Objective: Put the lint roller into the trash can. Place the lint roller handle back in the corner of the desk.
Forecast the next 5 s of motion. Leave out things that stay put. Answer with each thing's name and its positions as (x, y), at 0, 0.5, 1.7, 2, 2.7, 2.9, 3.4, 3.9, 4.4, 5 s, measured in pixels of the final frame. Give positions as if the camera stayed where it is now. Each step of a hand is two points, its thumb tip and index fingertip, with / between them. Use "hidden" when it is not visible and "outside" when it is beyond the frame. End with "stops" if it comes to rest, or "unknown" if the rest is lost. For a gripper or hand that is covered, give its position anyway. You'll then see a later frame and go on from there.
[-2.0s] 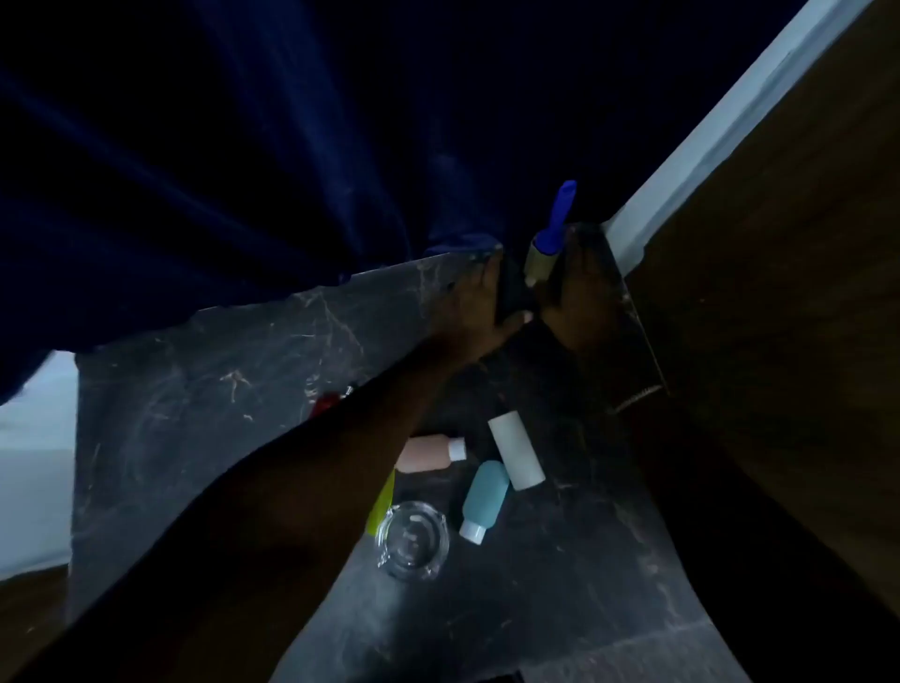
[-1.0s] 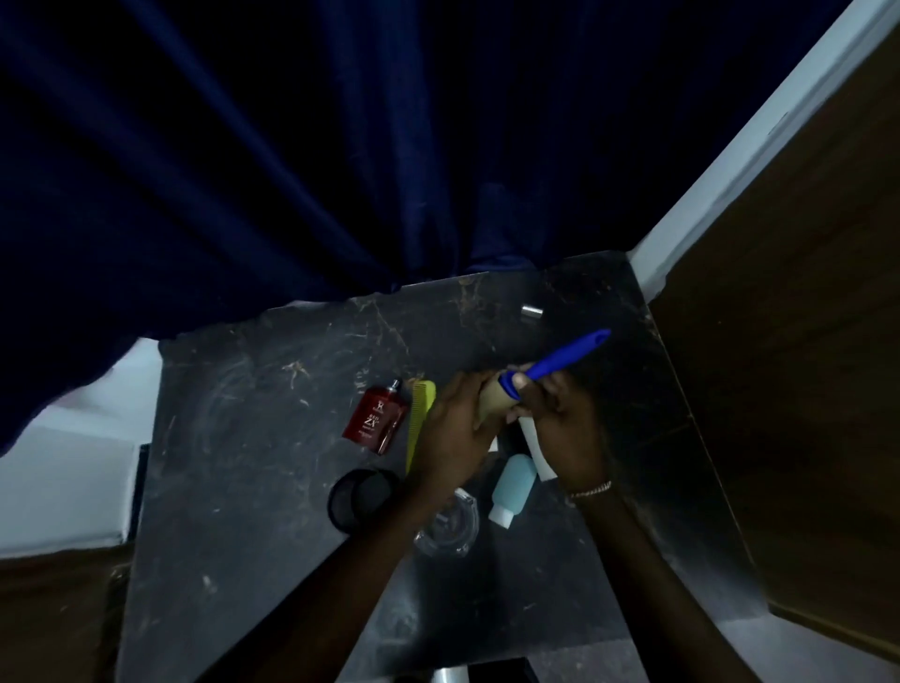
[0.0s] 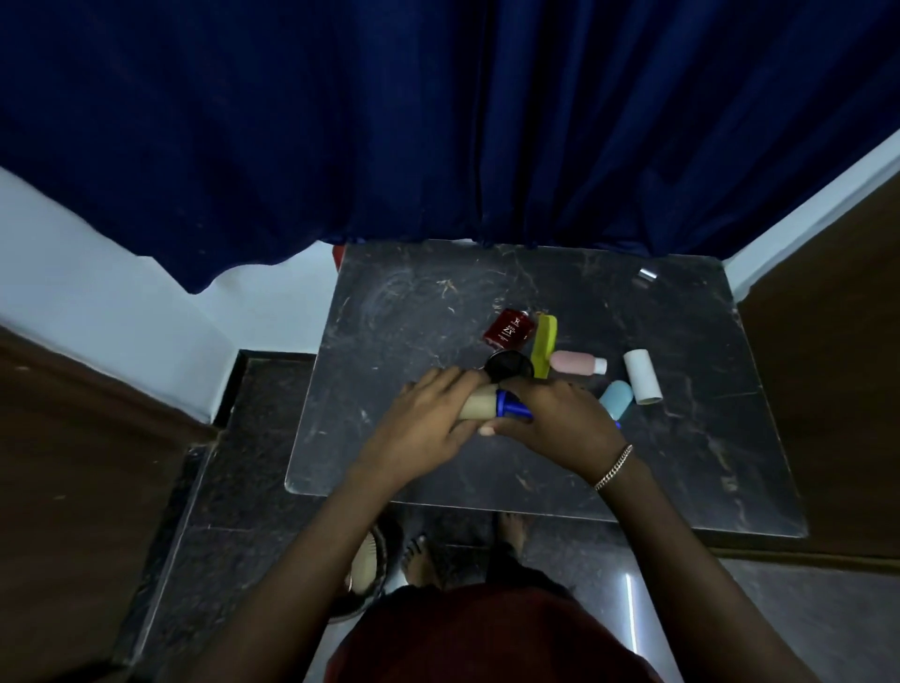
blue lint roller handle: (517, 407) (517, 411) (250, 512) (269, 538) (287, 537) (266, 538) (276, 481) (455, 407) (604, 397) (730, 402)
beige used lint roll: (475, 404) (382, 417) (195, 578) (234, 599) (254, 575) (254, 575) hidden hidden hidden hidden
left hand: (476, 421)/(486, 379) (385, 443)/(385, 408) (202, 595)/(197, 577) (244, 609)/(231, 601) (266, 582)/(237, 580) (235, 596)/(203, 587) (254, 524)/(207, 488) (413, 424)/(385, 370) (556, 395)/(539, 339) (649, 384)/(670, 354)
right hand: (484, 428)/(500, 385) (518, 430)/(524, 397) (245, 519)/(264, 521) (267, 543)/(273, 545) (285, 546)/(292, 541) (266, 549)/(277, 546) (278, 496)/(289, 491) (446, 419)/(454, 417) (590, 407)/(596, 406) (713, 410)/(714, 414)

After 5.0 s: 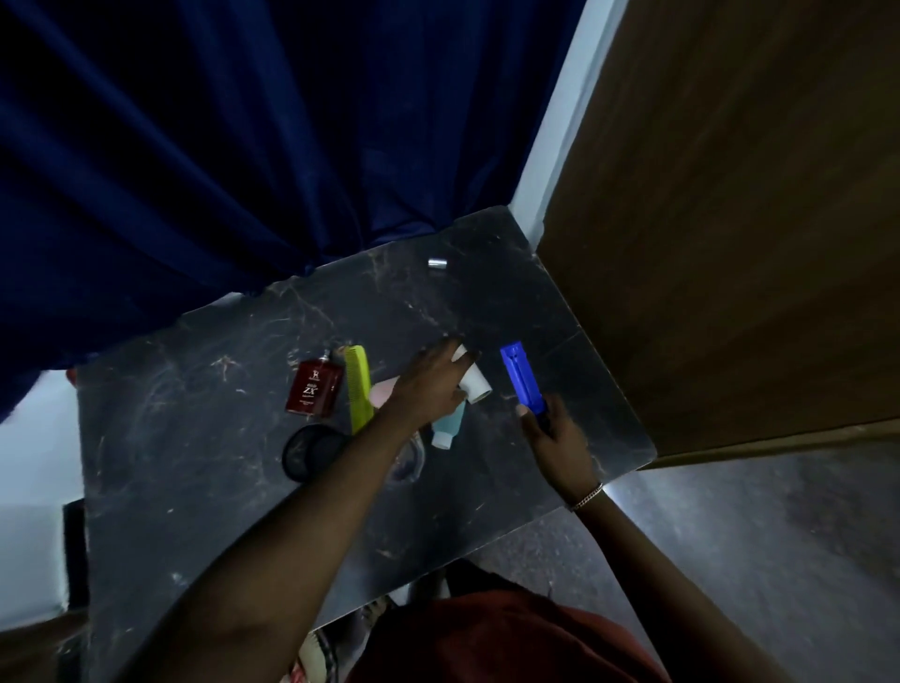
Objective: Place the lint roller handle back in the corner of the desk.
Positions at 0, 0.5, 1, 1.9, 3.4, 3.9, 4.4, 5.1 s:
blue lint roller handle: (530, 394) (564, 395) (525, 378) (500, 401) (533, 309) (480, 355) (546, 311) (471, 358)
white lint roll: (471, 377) (480, 374) (458, 342) (461, 385) (520, 284) (453, 340) (538, 286) (444, 343)
left hand: (463, 394)/(473, 349) (496, 394)/(492, 359) (484, 368)/(473, 326) (482, 415)/(477, 377) (366, 357)/(348, 316) (377, 350)/(364, 317) (377, 355)/(364, 322) (374, 359)/(363, 327)
right hand: (521, 406)/(527, 404) (553, 403)/(560, 399) (526, 397)/(534, 386) (483, 418)/(486, 368) (535, 318)/(547, 314) (487, 363)/(487, 355) (544, 322)/(556, 323) (479, 365)/(478, 361)

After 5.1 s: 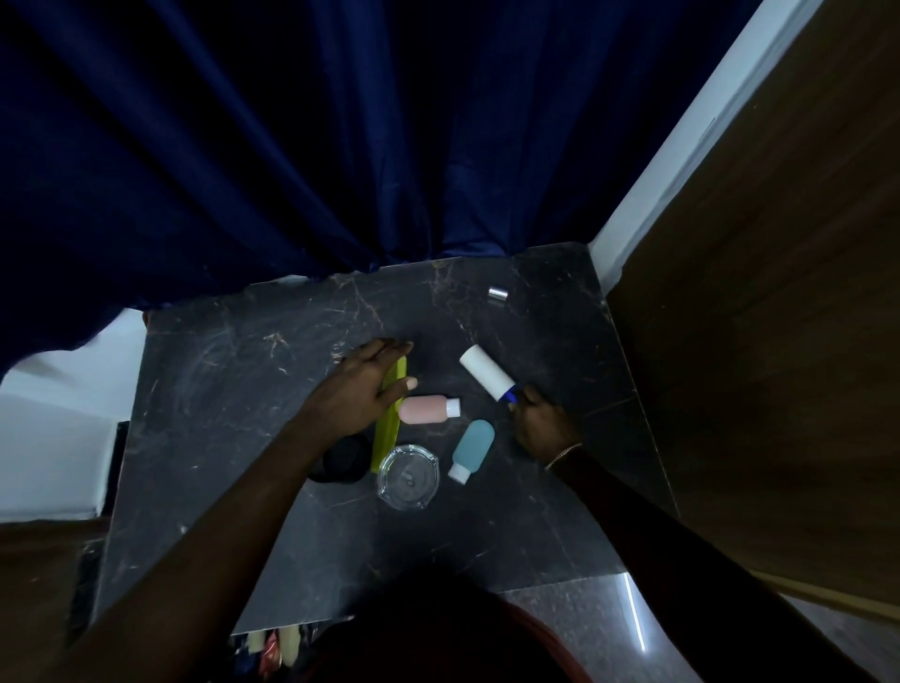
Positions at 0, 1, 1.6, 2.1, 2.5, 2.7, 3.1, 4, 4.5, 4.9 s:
blue lint roller handle: (510, 397) (521, 379) (584, 363) (540, 368) (489, 398) (512, 377) (606, 362) (488, 378) (472, 311) (450, 308)
white lint roll: (487, 372) (504, 351) (581, 331) (529, 337) (464, 374) (496, 348) (606, 332) (470, 354) (458, 329) (448, 332)
left hand: (410, 381)/(408, 343) (408, 384)/(387, 328) (403, 384)/(380, 327) (403, 392)/(378, 339) (407, 397)/(383, 342) (405, 396)/(380, 342) (393, 391)/(369, 338) (406, 390)/(380, 338) (404, 379)/(378, 332) (436, 344)/(424, 310)
right hand: (516, 408)/(517, 401) (522, 391)/(527, 393) (581, 377)/(591, 384) (541, 385)/(548, 387) (494, 406)/(496, 400) (519, 393)/(521, 392) (593, 378)/(609, 386) (494, 390)/(503, 389) (473, 312)/(477, 298) (443, 321)/(454, 308)

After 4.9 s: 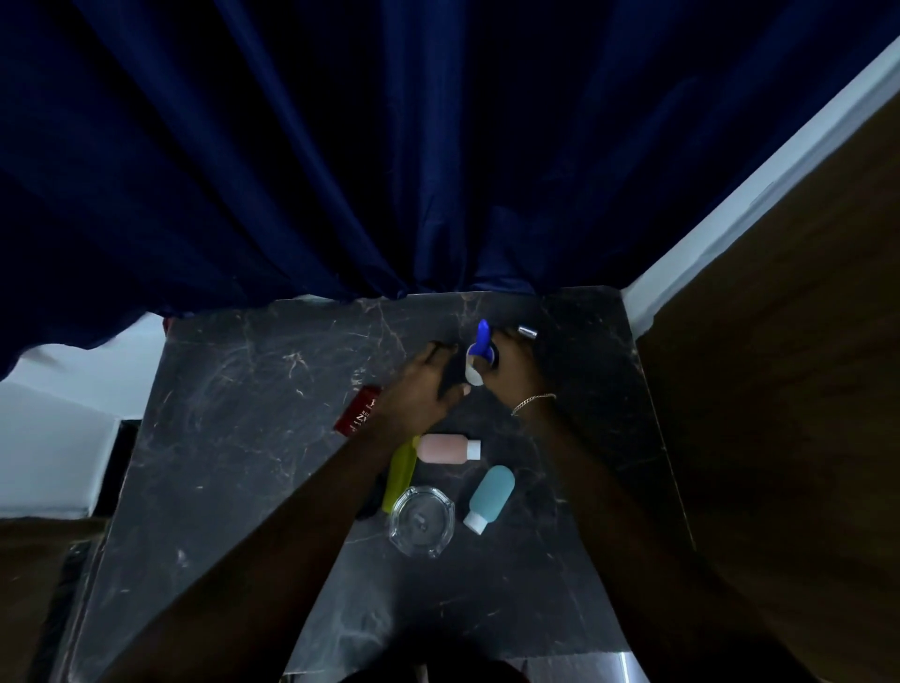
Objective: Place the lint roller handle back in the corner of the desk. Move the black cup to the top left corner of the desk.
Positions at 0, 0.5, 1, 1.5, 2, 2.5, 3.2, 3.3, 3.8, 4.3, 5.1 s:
blue lint roller handle: (481, 348) (499, 342) (554, 334) stops
white lint roll: (475, 370) (493, 361) (543, 354) stops
black mesh cup: (371, 501) (371, 501) (371, 501) (371, 501) (371, 501) (371, 501) (342, 495) (336, 494) (250, 453) (171, 373) (184, 339)
left hand: (465, 386)/(455, 348) (492, 369)/(497, 345) (539, 353)/(549, 340) (545, 357)/(551, 343) (505, 387)/(488, 335) (344, 496)/(310, 429) (344, 536)/(326, 480) (339, 534)/(322, 478) (247, 489)/(232, 435) (160, 400)/(149, 357) (178, 361)/(164, 320)
right hand: (473, 362)/(485, 348) (493, 367)/(498, 341) (550, 358)/(555, 339) (550, 357)/(557, 342) (554, 385)/(581, 349) (429, 502)/(447, 445) (365, 520)/(356, 465) (356, 521)/(347, 462) (259, 488)/(268, 428) (175, 402)/(185, 355) (178, 360)/(198, 313)

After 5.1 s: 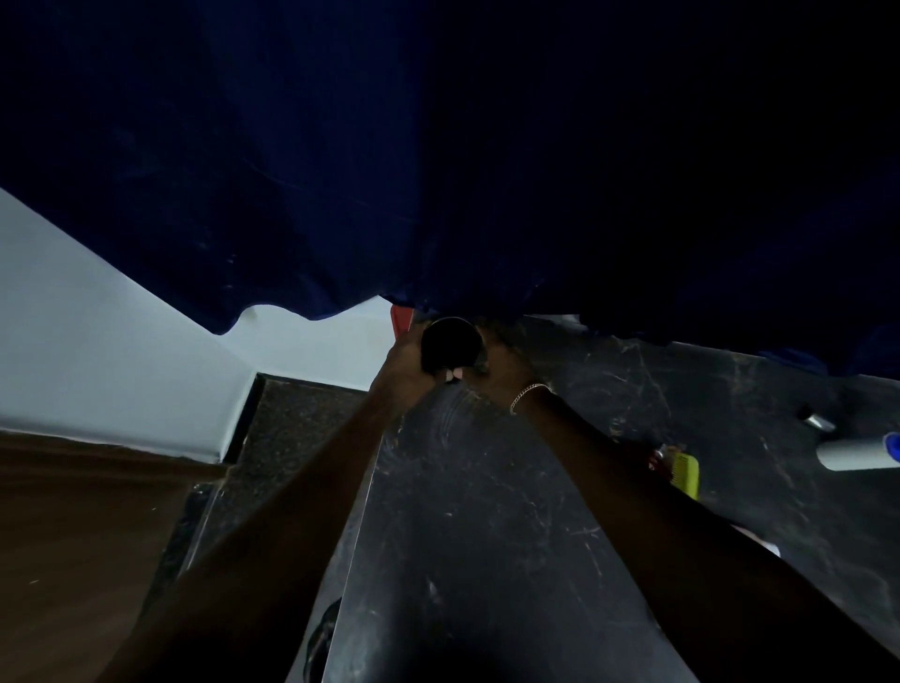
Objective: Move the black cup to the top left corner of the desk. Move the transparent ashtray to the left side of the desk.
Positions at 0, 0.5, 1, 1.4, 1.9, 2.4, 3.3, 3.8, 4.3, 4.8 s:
transparent glass ashtray: (701, 626) (701, 626) (701, 626) (701, 626) (704, 622) (678, 617) (503, 555) (448, 475) (433, 438) (433, 443)
left hand: (455, 374)/(438, 322) (448, 422)/(416, 371) (544, 573)/(516, 500) (691, 649)/(656, 572) (699, 631)/(666, 606) (664, 617)/(636, 598) (484, 560)/(468, 558) (425, 479)/(412, 476) (408, 448)/(400, 445) (425, 450)/(398, 452)
right hand: (458, 373)/(476, 322) (479, 416)/(497, 365) (583, 582)/(608, 522) (720, 636)/(731, 597) (754, 627)/(738, 602) (728, 620)/(712, 593) (540, 547)/(534, 530) (483, 464)/(477, 454) (464, 431)/(462, 426) (476, 447)/(483, 441)

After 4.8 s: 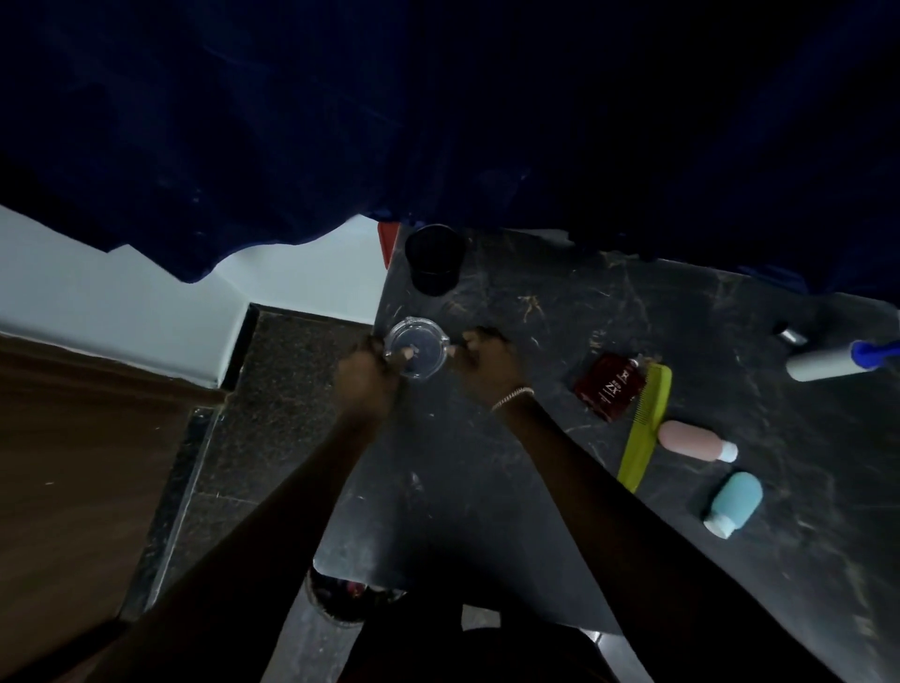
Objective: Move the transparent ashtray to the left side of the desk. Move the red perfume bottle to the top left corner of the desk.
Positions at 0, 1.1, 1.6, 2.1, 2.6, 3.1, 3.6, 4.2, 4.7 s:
red perfume bottle: (609, 384) (616, 373) (656, 349) (650, 373) (664, 445) (732, 523) (775, 537) (799, 537) (706, 493)
silver perfume cap: (792, 337) (792, 337) (785, 350) (778, 367) (768, 388) (773, 454) (781, 451) (790, 449) (718, 417)
left hand: (408, 351)/(382, 355) (619, 391)/(614, 380) (662, 364)/(653, 350) (657, 386)/(646, 372) (672, 459)/(661, 439) (753, 540)/(726, 505) (795, 557)/(764, 516) (819, 548)/(789, 520) (725, 516)/(697, 478)
right hand: (457, 349)/(465, 346) (622, 388)/(640, 375) unknown

